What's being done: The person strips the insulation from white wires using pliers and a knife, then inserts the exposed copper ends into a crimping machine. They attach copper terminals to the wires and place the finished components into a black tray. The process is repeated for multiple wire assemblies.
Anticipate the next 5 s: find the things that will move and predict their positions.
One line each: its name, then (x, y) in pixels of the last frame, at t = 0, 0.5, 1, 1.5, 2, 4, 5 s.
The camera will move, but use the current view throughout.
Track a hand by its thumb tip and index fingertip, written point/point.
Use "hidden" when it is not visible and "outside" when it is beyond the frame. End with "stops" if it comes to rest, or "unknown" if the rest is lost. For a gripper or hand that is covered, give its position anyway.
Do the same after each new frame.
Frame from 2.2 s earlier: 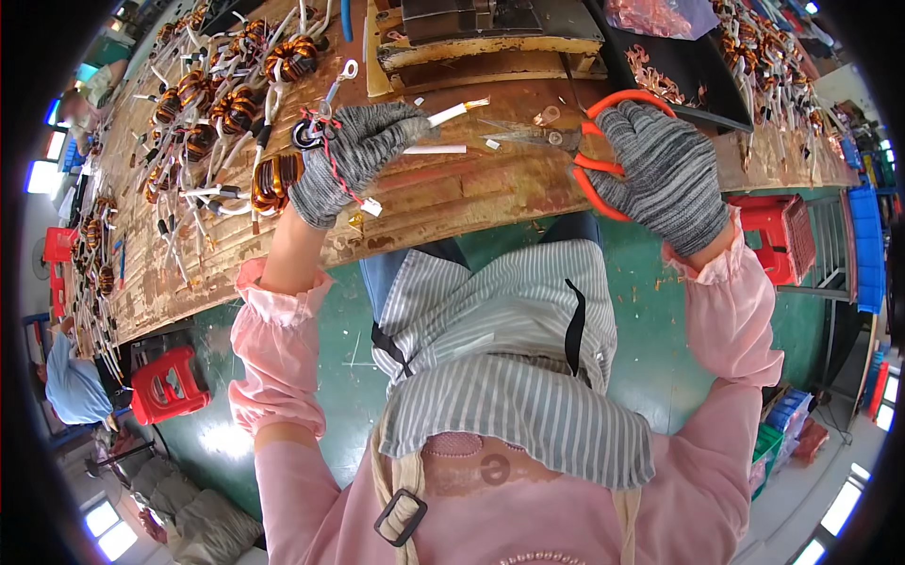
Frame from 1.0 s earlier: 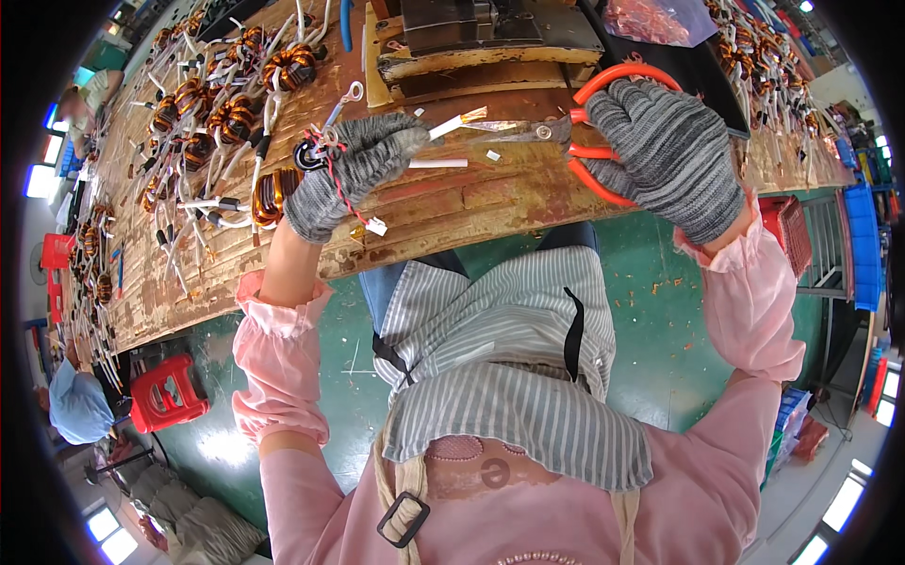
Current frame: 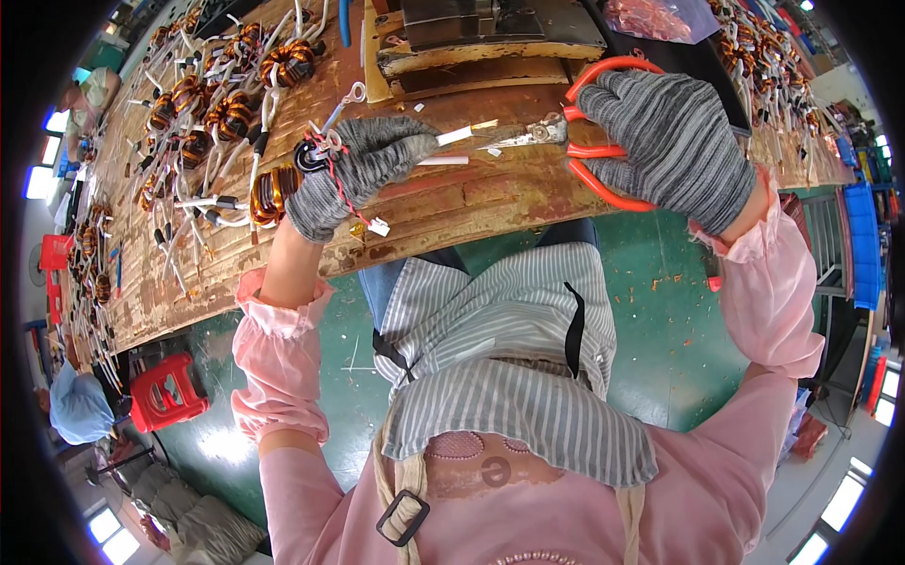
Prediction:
orange-handled scissors: (568, 133) (571, 138) (585, 135) (585, 137) (572, 147) (511, 144) (516, 154)
left hand: (421, 144)/(427, 137) (419, 154)/(424, 141) (428, 170)/(432, 155) (429, 173)/(431, 160) (431, 184)/(435, 168) (415, 120)/(420, 106) (419, 125)/(421, 113)
right hand: (619, 158)/(584, 93) (616, 143)/(592, 107) (624, 158)/(608, 92) (620, 159)/(601, 95) (613, 168)/(584, 112) (511, 178)/(540, 129) (510, 183)/(537, 142)

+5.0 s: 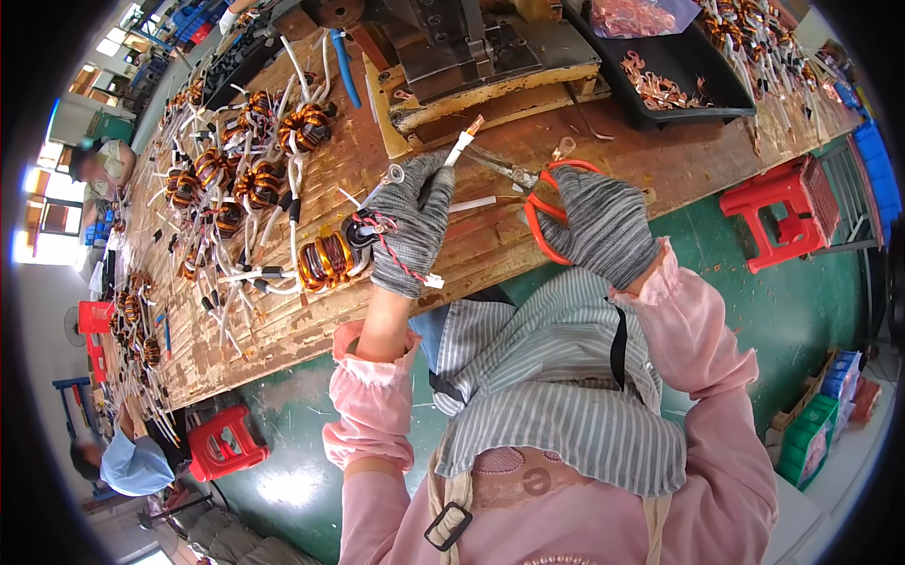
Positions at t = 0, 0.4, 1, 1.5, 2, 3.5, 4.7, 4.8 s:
orange-handled scissors: (539, 186) (526, 180) (551, 198) (535, 229) (544, 227) (517, 233) (531, 228) (537, 230)
left hand: (442, 174)/(442, 161) (446, 177)/(442, 165) (449, 183)/(445, 168) (442, 182)/(441, 168) (449, 187)/(445, 167) (416, 180)/(420, 176) (434, 206)/(436, 194) (436, 217)/(438, 205)
right hand: (539, 216)/(557, 170) (526, 211)/(549, 169) (551, 226)/(558, 196) (535, 251)/(521, 254) (564, 221)/(543, 276) (525, 247)/(513, 278) (534, 257)/(541, 222) (540, 255)/(547, 218)

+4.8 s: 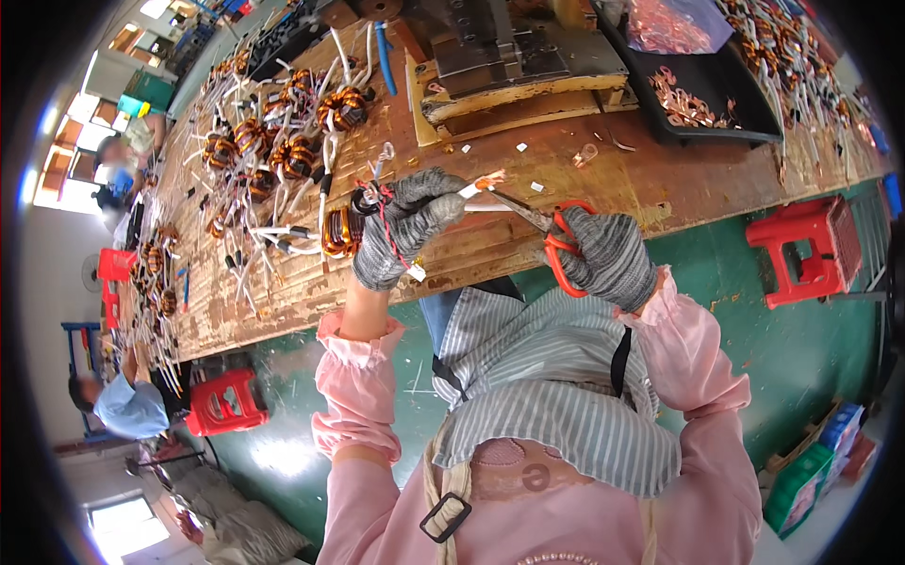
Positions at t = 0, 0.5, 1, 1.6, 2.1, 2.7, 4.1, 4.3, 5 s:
orange-handled scissors: (552, 229) (565, 240) (575, 238) (581, 244) (579, 257) (602, 234) (600, 179) (628, 205) (620, 16)
left hand: (455, 202)/(459, 192) (470, 237)/(474, 218) (471, 249)/(478, 235) (470, 251)/(478, 244) (464, 261)/(470, 252) (473, 192)/(478, 178) (463, 165)/(467, 149) (469, 169)/(475, 150) (506, 225)/(510, 202)
right hand: (552, 253)/(563, 219) (563, 267)/(565, 230) (580, 263)/(572, 211) (586, 267)/(576, 219) (593, 282)/(569, 241) (589, 250)/(604, 219) (583, 196)/(603, 168) (618, 211)/(636, 192) (623, 7)/(634, 1)

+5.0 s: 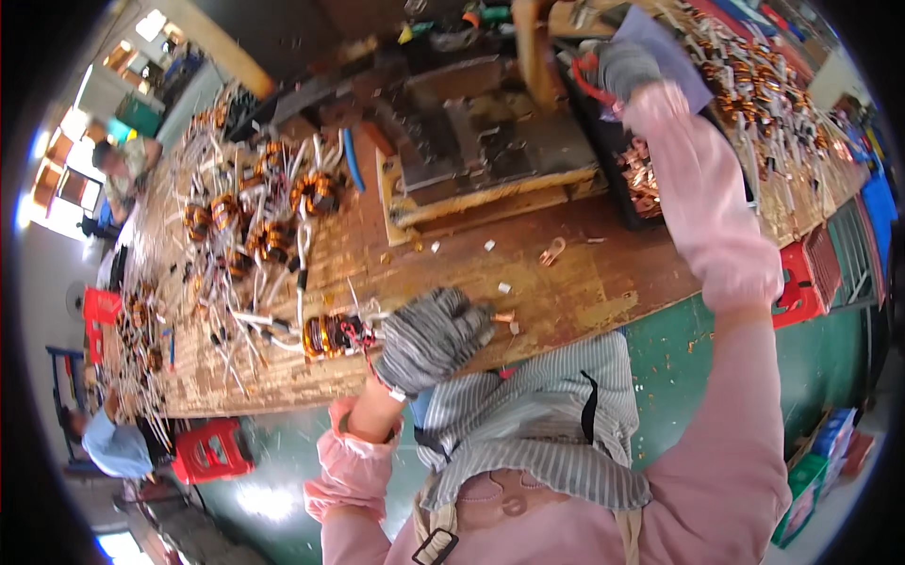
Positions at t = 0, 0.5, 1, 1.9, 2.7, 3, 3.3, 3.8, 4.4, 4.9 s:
copper coil assembly with white wires: (335, 335) (326, 328) (344, 322) (379, 319) (330, 342) (333, 347) (330, 346) stops
blue-handled cutting pliers: (351, 153) (351, 153) (351, 153) (265, 168) (619, 236) (609, 243) (565, 294) (510, 300) (500, 299) (498, 301)
left hand: (474, 327)/(477, 305) (449, 321)/(446, 294) (460, 323)/(445, 300) (467, 318)/(465, 305) (454, 334)/(455, 311) (470, 330)/(473, 306) (455, 304)/(455, 284) (452, 301)/(453, 281) (453, 297)/(449, 282) (455, 293)/(450, 279)
right hand: (595, 70)/(606, 61) (625, 108)/(625, 97) (453, 238)/(437, 225) (299, 198)/(302, 193) (642, 277)/(651, 242) (581, 263)/(620, 230) (569, 310)/(583, 271) (520, 325)/(541, 273) (505, 326)/(521, 298) (501, 335)/(515, 316)

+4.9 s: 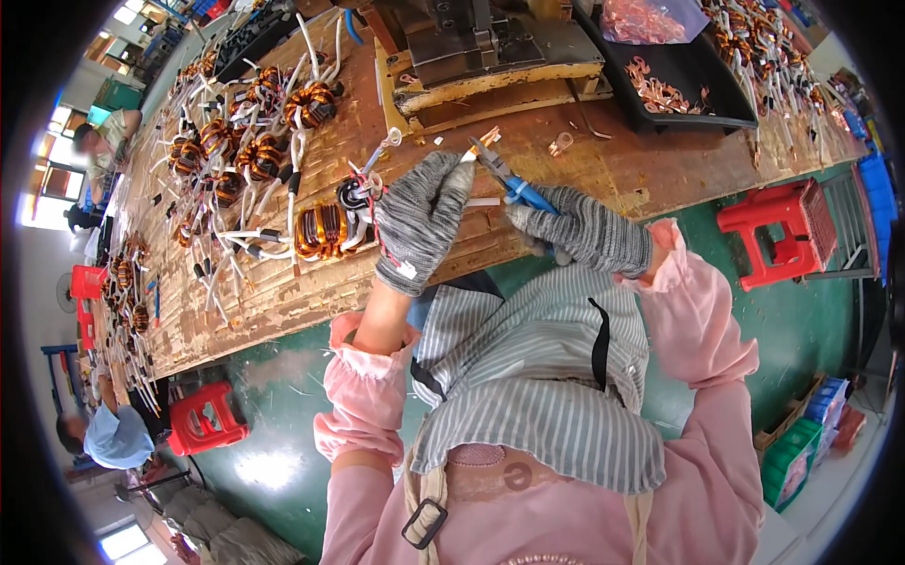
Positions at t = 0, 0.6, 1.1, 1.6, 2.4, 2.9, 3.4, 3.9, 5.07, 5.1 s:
blue-handled cutting pliers: (512, 182) (514, 180) (576, 137) (568, 172) (515, 214) (569, 193) (542, 222) (537, 205) (526, 215) (526, 215)
left hand: (465, 173)/(459, 163) (466, 172)/(460, 160) (479, 174)/(454, 174) (454, 184)/(452, 150) (477, 208)/(474, 187) (477, 235)/(473, 216) (472, 256)/(475, 237) stops
right hand: (515, 219)/(527, 207) (520, 206)/(530, 197) (569, 158)/(574, 132) (561, 192)/(577, 166) (520, 222)/(521, 184) (585, 200)/(572, 154) (564, 232)/(526, 178) (563, 214)/(526, 168) (548, 210)/(502, 179) (546, 209)/(502, 179)

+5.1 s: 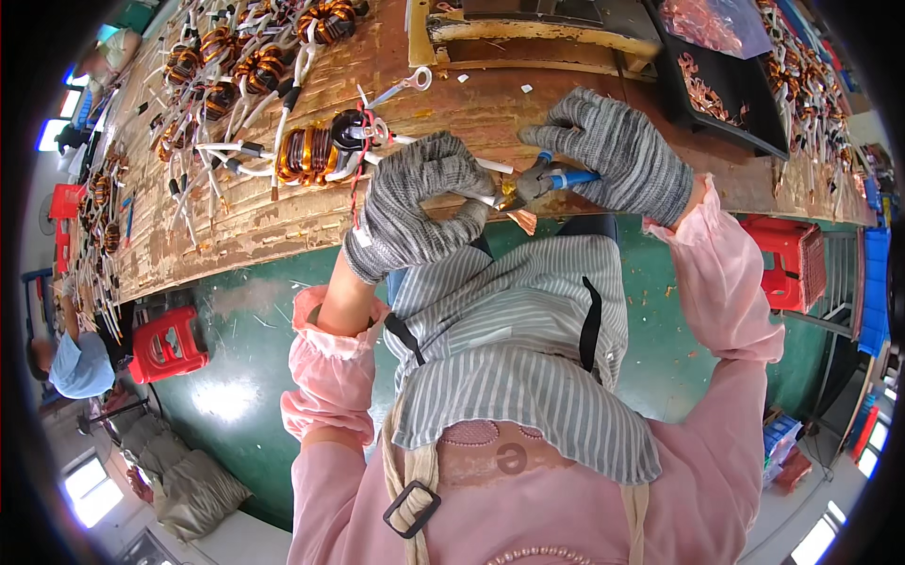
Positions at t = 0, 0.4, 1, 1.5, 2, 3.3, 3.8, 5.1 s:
blue-handled cutting pliers: (547, 175) (554, 176) (669, 126) (728, 156) (691, 81) outside stops
left hand: (481, 204)/(490, 193) (482, 199)/(488, 183) (497, 187)/(500, 167) (490, 176)/(494, 142) (492, 188)/(501, 169) (508, 187)/(506, 146) (483, 193)/(486, 162) (487, 158)/(498, 139)
right hand: (567, 175)/(528, 132) (563, 171)/(550, 137) (648, 137)/(651, 121) (734, 151)/(696, 146) (723, 118)/(685, 108) (516, 101)/(506, 97) (512, 176)/(519, 192) (557, 166)/(538, 156)

